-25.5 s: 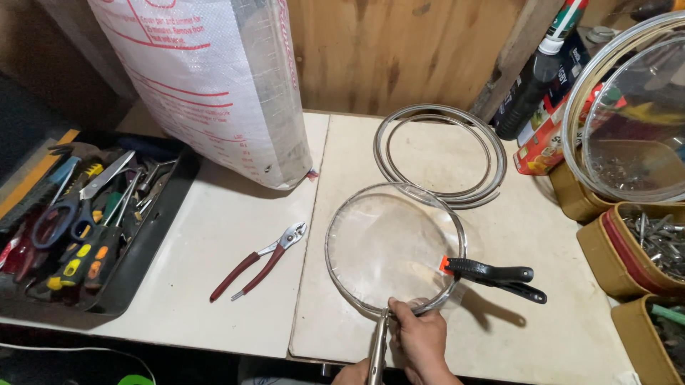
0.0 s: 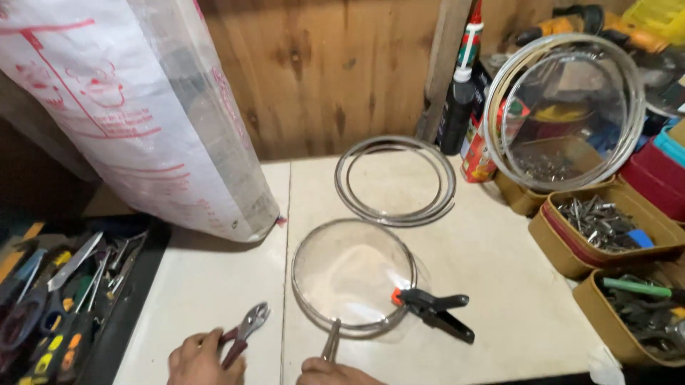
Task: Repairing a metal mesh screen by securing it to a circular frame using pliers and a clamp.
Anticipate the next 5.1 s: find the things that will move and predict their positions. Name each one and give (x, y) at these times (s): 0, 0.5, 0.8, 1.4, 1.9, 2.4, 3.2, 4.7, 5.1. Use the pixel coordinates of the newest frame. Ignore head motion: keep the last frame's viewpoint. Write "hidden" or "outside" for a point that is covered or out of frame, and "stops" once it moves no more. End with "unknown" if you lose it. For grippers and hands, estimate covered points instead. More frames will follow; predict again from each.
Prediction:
silver locking pliers: (332, 344) (319, 357) (303, 344) (278, 323) (271, 341) (271, 341) (271, 341) hidden (341, 377)

